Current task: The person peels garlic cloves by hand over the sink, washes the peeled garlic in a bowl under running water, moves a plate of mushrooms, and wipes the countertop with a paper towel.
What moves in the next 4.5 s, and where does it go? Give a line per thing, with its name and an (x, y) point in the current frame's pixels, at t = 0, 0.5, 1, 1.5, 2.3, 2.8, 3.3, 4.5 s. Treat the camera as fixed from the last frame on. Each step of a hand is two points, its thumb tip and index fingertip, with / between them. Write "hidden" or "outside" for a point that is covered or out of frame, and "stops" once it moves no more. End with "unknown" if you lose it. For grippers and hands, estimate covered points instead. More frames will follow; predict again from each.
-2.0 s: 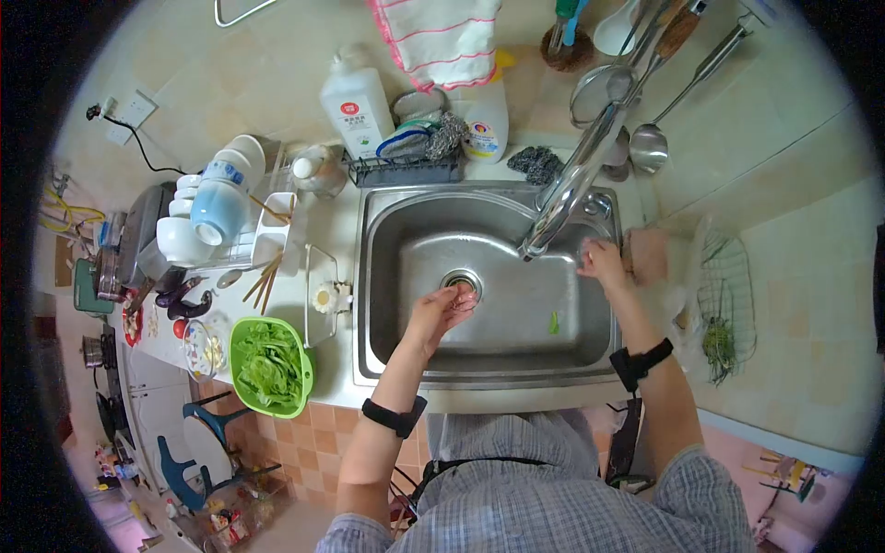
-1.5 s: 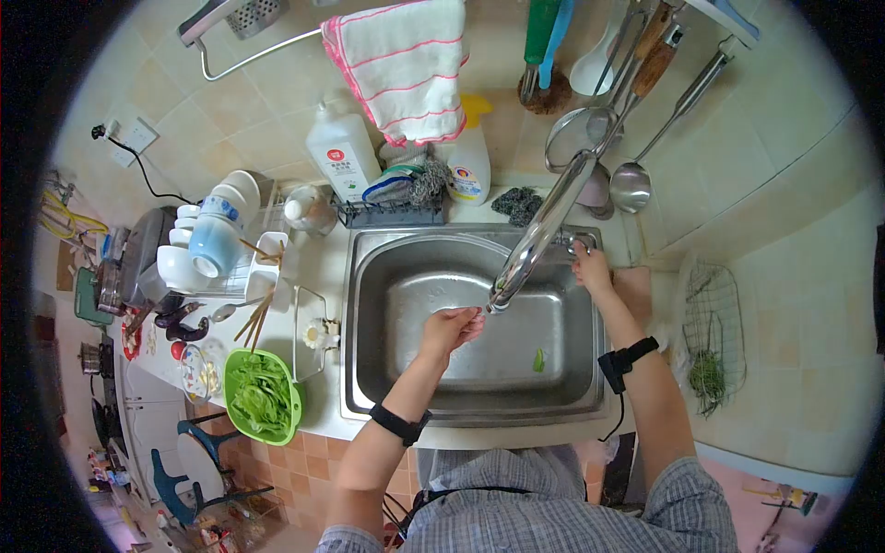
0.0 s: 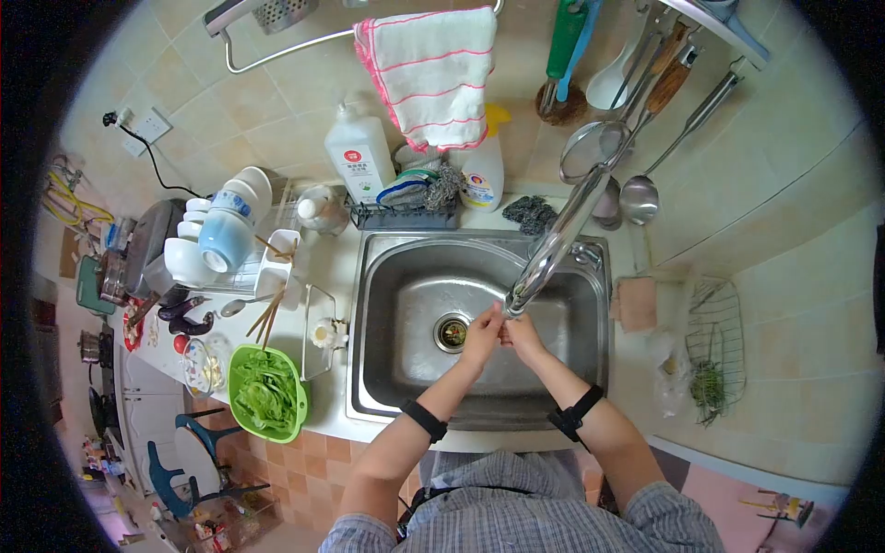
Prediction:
left hand: (501, 309)/(507, 312) (483, 309)/(497, 324) (471, 305)/(487, 312) (482, 301)/(488, 299) (477, 305)/(493, 308) (492, 310)/(503, 314) (481, 300)/(496, 312) (499, 318)/(503, 312)
right hand: (499, 308)/(500, 322) (497, 309)/(496, 323) (485, 312)/(479, 313) (478, 301)/(470, 300) (494, 307)/(486, 308) (491, 309)/(491, 327) (497, 315)/(492, 324) (504, 314)/(497, 298)

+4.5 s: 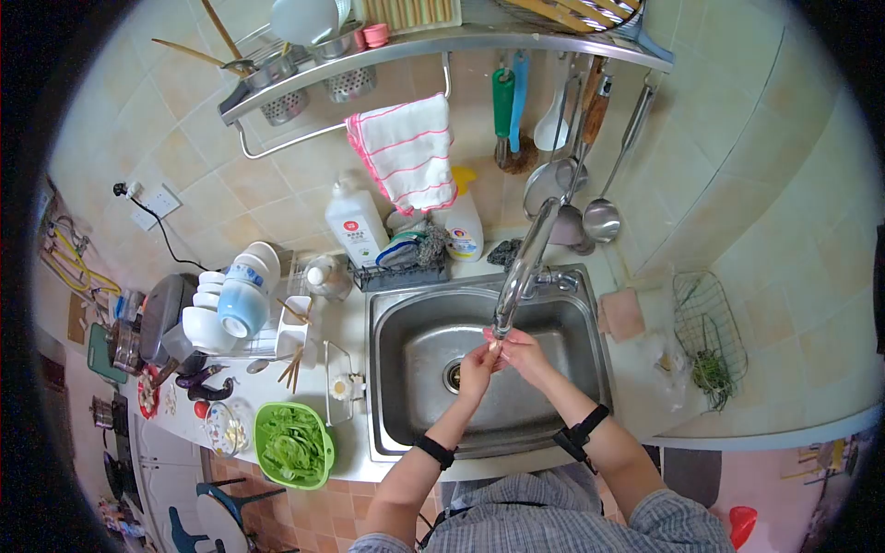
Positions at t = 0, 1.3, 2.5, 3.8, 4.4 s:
garlic clove: (494, 346) (496, 352) (494, 355) (365, 450) (517, 404)
left hand: (496, 347)/(499, 343) (492, 344)/(500, 352) (493, 345)/(502, 347) (340, 460)/(359, 464) (227, 447)/(244, 445)
right hand: (500, 343)/(492, 331) (497, 355)/(488, 339) (572, 288)/(572, 282) (369, 451)/(365, 438) (525, 406)/(519, 397)

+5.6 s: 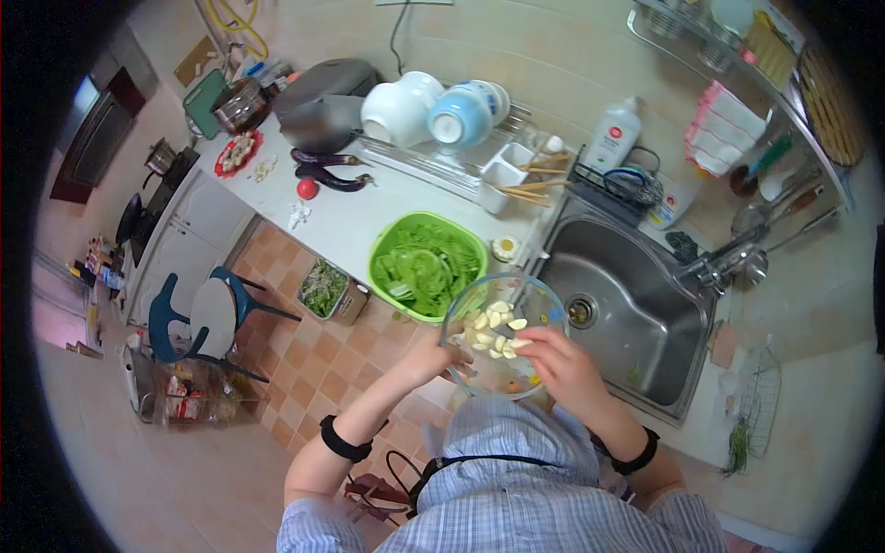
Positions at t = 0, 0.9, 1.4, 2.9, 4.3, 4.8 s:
glass bowl of peeled garlic: (505, 335) (656, 312) (664, 302) (645, 316) (636, 312) (629, 307)
left hand: (463, 354)/(464, 328) (647, 325)/(639, 321) (657, 307)/(650, 306) (629, 326)/(627, 325) (616, 320)/(613, 318) (615, 316)/(605, 305)
right hand: (532, 362)/(526, 349) (714, 280)/(708, 285) (709, 285)/(703, 290) (630, 313)/(631, 310) (616, 323)/(623, 301) (610, 321)/(627, 300)

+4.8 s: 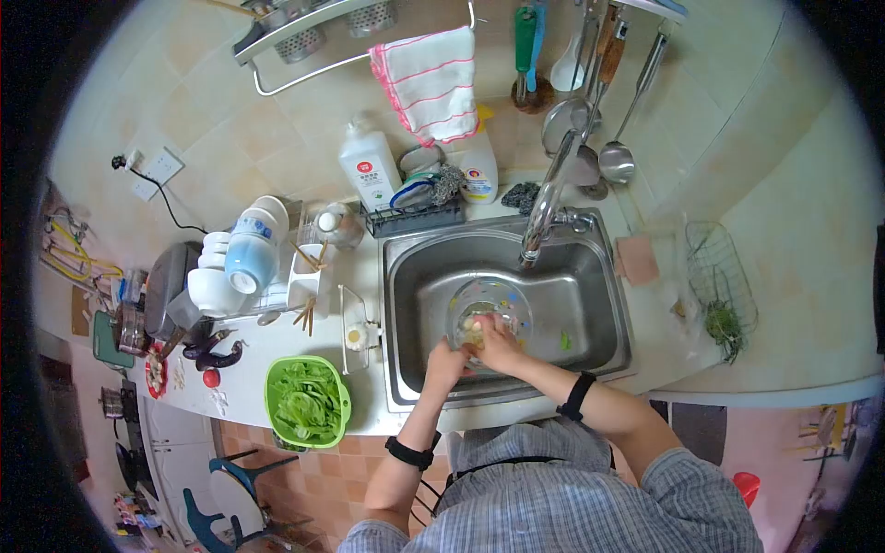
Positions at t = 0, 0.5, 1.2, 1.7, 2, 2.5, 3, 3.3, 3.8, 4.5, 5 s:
glass bowl of peeled garlic: (488, 318) (470, 304) (450, 282) (453, 304) (449, 362) (373, 495) (301, 525) (257, 481) (243, 398) (250, 382) (246, 385)
left hand: (466, 349)/(457, 339) (449, 332)/(431, 313) (438, 308)/(410, 280) (444, 331)/(415, 308) (434, 388)/(433, 389) (383, 506)/(384, 493) (313, 546)/(313, 534) (258, 525)/(264, 516) (222, 503)/(226, 498) (188, 449)/(194, 452) (159, 416)/(165, 417)
right hand: (471, 350)/(479, 316) (438, 318)/(447, 304) (413, 296)/(422, 280) (431, 331)/(431, 309) (447, 371)/(445, 359) (389, 482)/(374, 470) (325, 513)/(332, 508) (275, 475)/(284, 477) (261, 411)/(268, 411) (267, 398)/(272, 400) (214, 413)/(208, 399)

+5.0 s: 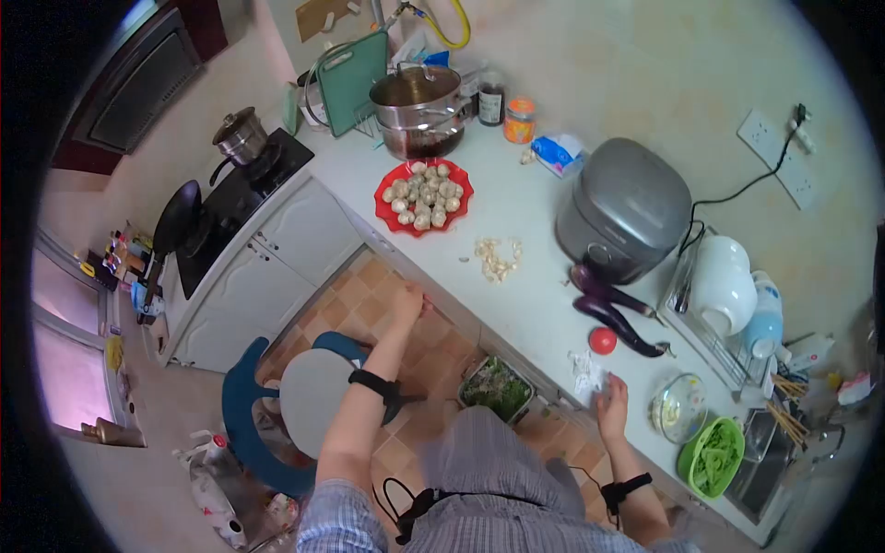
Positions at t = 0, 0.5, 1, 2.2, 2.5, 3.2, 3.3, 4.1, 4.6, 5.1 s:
red plate of mushrooms: (423, 196) (423, 197) (423, 200) (449, 510) (412, 542) (402, 516) (399, 514) stops
crumpled white paper towel: (586, 373) (586, 369) (582, 370) hidden hidden hidden hidden (463, 477) (598, 415) (586, 368)
left hand: (417, 280)/(423, 288) (397, 222)/(403, 233) (409, 234)/(410, 234) (474, 539)/(475, 532) outside (424, 523)/(423, 521) (420, 520)/(420, 518) outside (417, 544)/(420, 539) (441, 459)/(445, 454)
right hand: (602, 396)/(612, 375) (593, 388)/(600, 374) (591, 387)/(598, 373) (601, 355)/(602, 343) (501, 461)/(496, 459) (430, 479)/(430, 480) (429, 476)/(429, 478) (461, 476)/(459, 470) (597, 423)/(601, 412) (592, 382)/(593, 372)

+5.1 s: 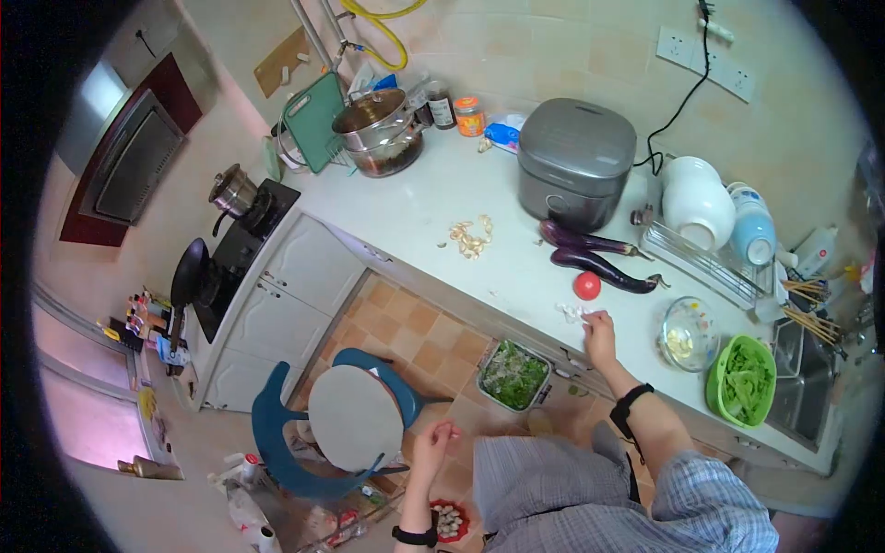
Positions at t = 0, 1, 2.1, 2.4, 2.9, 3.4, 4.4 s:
crumpled white paper towel: (577, 315) (440, 232) (426, 208) (445, 247) (443, 255) (483, 244) (490, 255)
left hand: (444, 425)/(449, 421) (374, 326)/(380, 326) (369, 266)/(375, 266) (405, 257)/(409, 255) (388, 262)/(395, 263) (416, 261)/(422, 263) (413, 281)/(419, 282)
right hand: (586, 327)/(585, 317) (445, 237)/(446, 234) (435, 208)/(434, 207) (451, 249)/(450, 247) (449, 260)/(448, 255) (491, 246)/(492, 245) (495, 258)/(497, 256)

